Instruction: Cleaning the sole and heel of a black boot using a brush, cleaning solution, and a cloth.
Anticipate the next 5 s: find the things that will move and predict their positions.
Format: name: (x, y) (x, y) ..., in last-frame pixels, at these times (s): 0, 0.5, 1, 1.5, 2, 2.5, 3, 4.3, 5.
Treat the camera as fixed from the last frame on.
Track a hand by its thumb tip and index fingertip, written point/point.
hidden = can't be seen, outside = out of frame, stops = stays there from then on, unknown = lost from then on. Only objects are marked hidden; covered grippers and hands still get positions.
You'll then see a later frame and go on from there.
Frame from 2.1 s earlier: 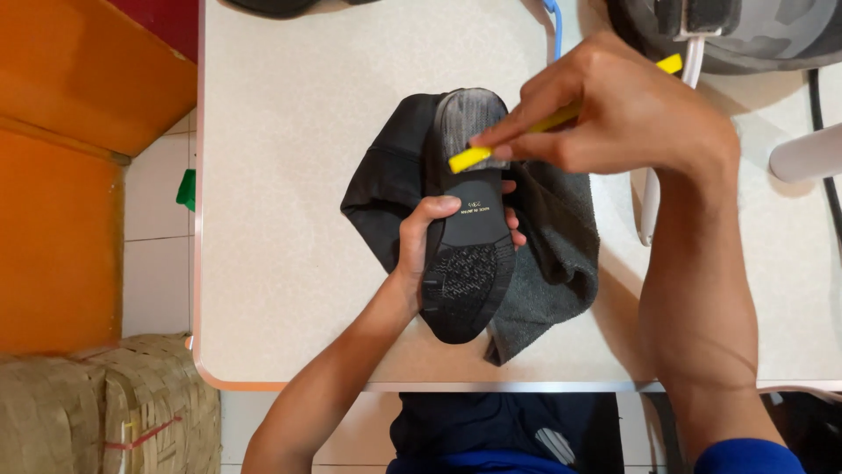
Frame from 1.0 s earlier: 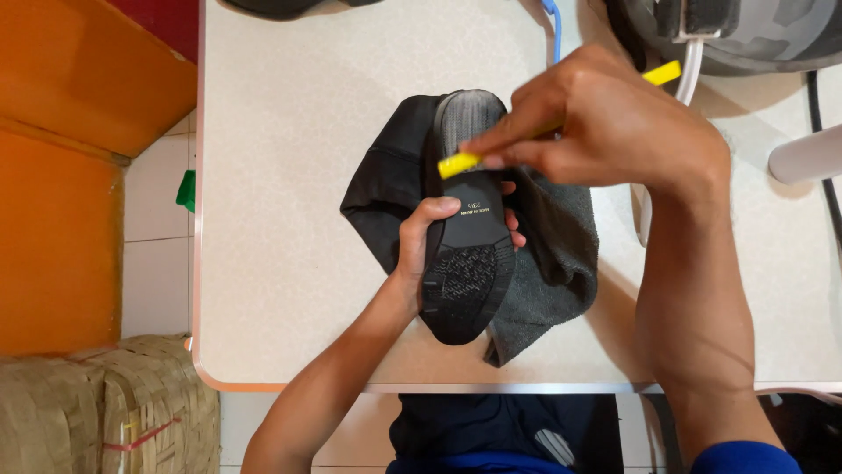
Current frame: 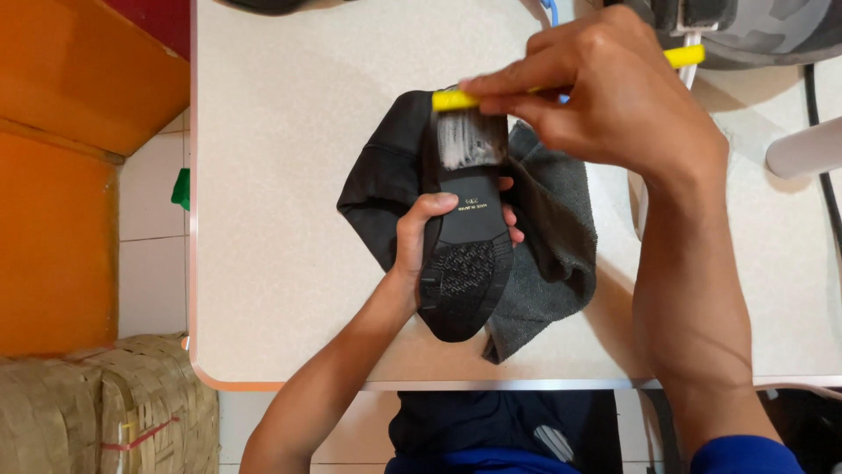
yellow scrub brush: (568, 80) (559, 119) (555, 97) (591, 71) (601, 61) (599, 92) (580, 103) (566, 69) (560, 97)
right hand: (489, 102)/(465, 86) (496, 160)/(465, 151) (502, 110)/(448, 110) (503, 94)/(482, 80) (525, 84)/(504, 72) (540, 145)/(516, 126) (512, 152)/(492, 135) (480, 92)/(467, 75) (500, 121)/(463, 120)

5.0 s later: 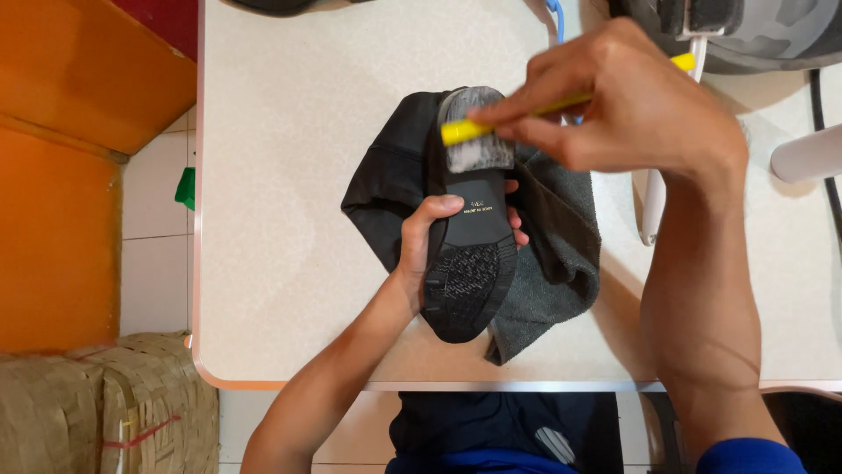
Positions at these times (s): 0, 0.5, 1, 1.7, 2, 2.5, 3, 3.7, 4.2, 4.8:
yellow scrub brush: (568, 100) (588, 84) (602, 111) (611, 79) (610, 77) (612, 71) (605, 63) (571, 112) (561, 124) (590, 99)
right hand: (507, 124)/(471, 122) (525, 105)/(484, 98) (540, 159)/(512, 151) (539, 109)/(511, 100) (547, 110)/(514, 99) (536, 113)/(515, 93) (526, 86)/(512, 69) (514, 140)/(475, 141) (497, 160)/(465, 156) (542, 122)/(495, 120)

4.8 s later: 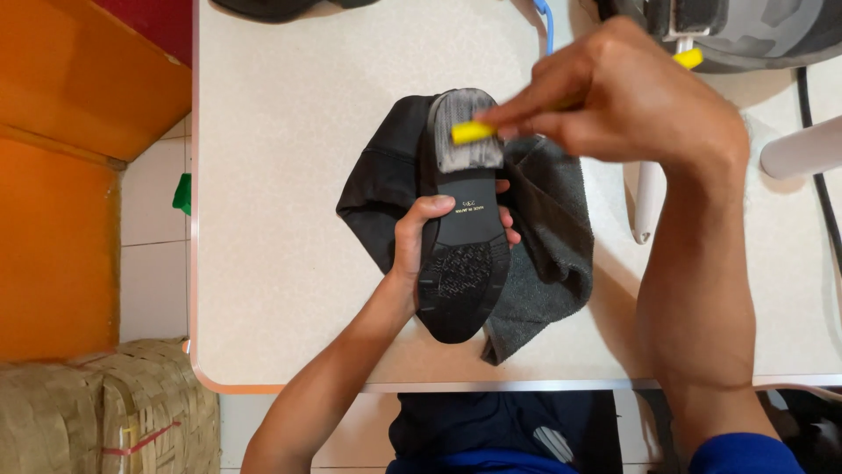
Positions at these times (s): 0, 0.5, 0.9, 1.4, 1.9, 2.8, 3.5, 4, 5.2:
yellow scrub brush: (576, 97) (583, 108) (589, 88) (577, 88) (560, 87) (552, 117) (566, 94) (549, 119) (591, 112)
right hand: (531, 122)/(484, 120) (519, 157)/(496, 146) (524, 140)/(498, 120) (508, 134)/(487, 116) (500, 111)/(461, 102) (491, 155)/(458, 151) (507, 118)/(466, 110) (490, 159)/(453, 150) (525, 122)/(493, 116)

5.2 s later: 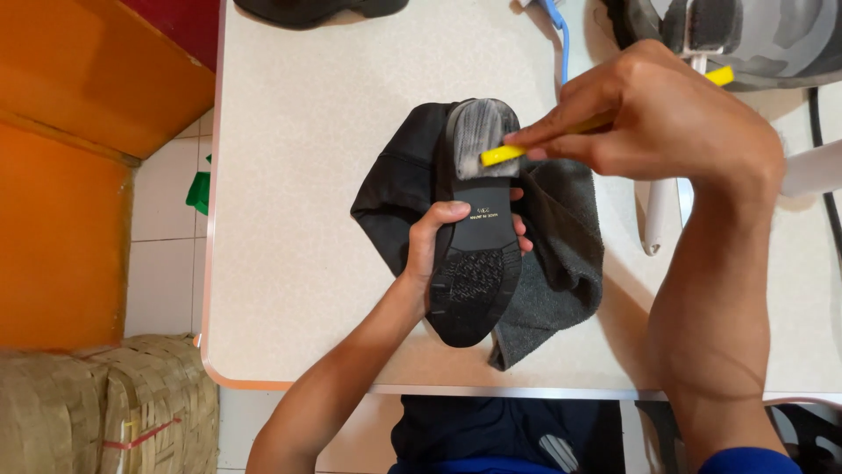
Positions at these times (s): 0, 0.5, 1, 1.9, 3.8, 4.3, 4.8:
yellow scrub brush: (606, 118) hidden hidden (769, 125) (765, 134) stops
right hand: (540, 128)/(509, 121) (813, 38)/(798, 38) unknown

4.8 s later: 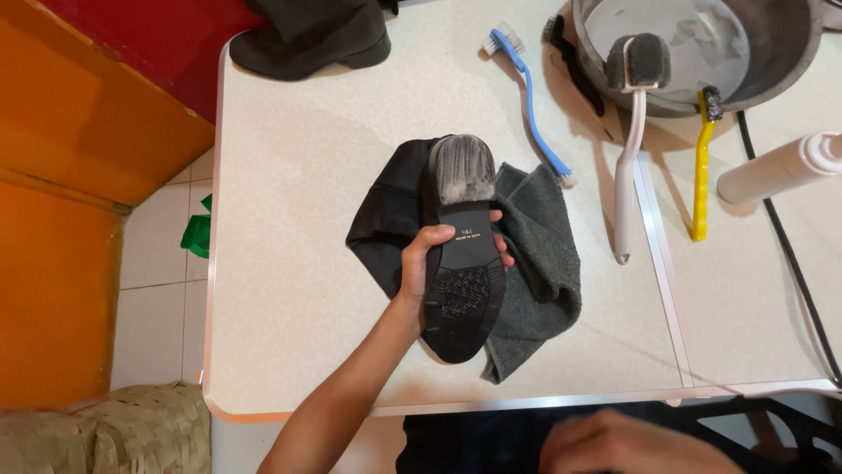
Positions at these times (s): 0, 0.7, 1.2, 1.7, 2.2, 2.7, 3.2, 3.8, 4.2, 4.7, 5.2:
yellow scrub brush: (703, 162) (705, 161) (553, 186) (548, 145) (541, 128) (564, 124) (560, 142) (547, 117) (531, 156) (522, 163) (547, 159)
right hand: (559, 463)/(570, 468) (698, 172)/(719, 163) (523, 194)/(514, 176) (498, 154)/(506, 153) (496, 154)/(479, 144) (514, 161)/(500, 147) (519, 175)/(501, 158) (494, 146)/(484, 135) (494, 174)/(473, 165) (486, 177)/(465, 168) (505, 188)/(487, 177)

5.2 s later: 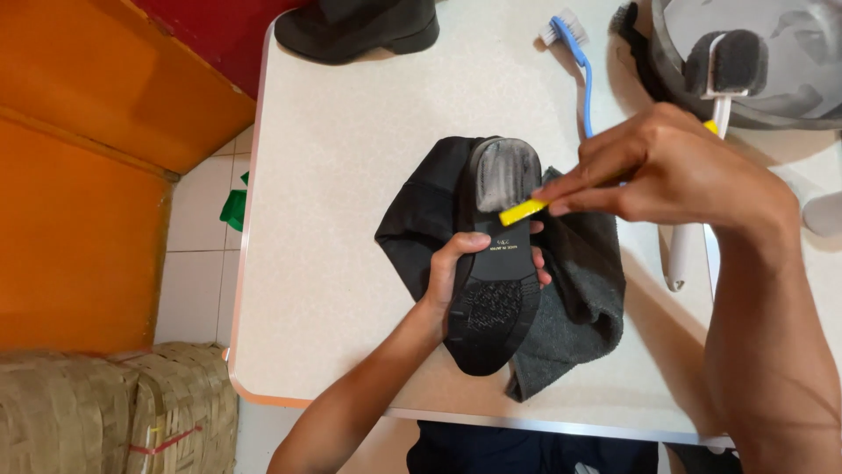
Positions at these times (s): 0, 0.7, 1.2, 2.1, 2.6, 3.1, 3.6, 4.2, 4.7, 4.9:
yellow scrub brush: (610, 174) (614, 161) (620, 163) (632, 102) (630, 100) (595, 118) (585, 132) (599, 141) (637, 97) (608, 139)
right hand: (555, 199)/(536, 185) (554, 190)/(537, 176) (572, 191)/(542, 178) (569, 157)/(557, 147) (556, 155)/(550, 143) (515, 151)/(512, 141) (513, 175)/(504, 162) (538, 188)/(524, 176) (545, 149)/(541, 132) (552, 192)/(538, 177)

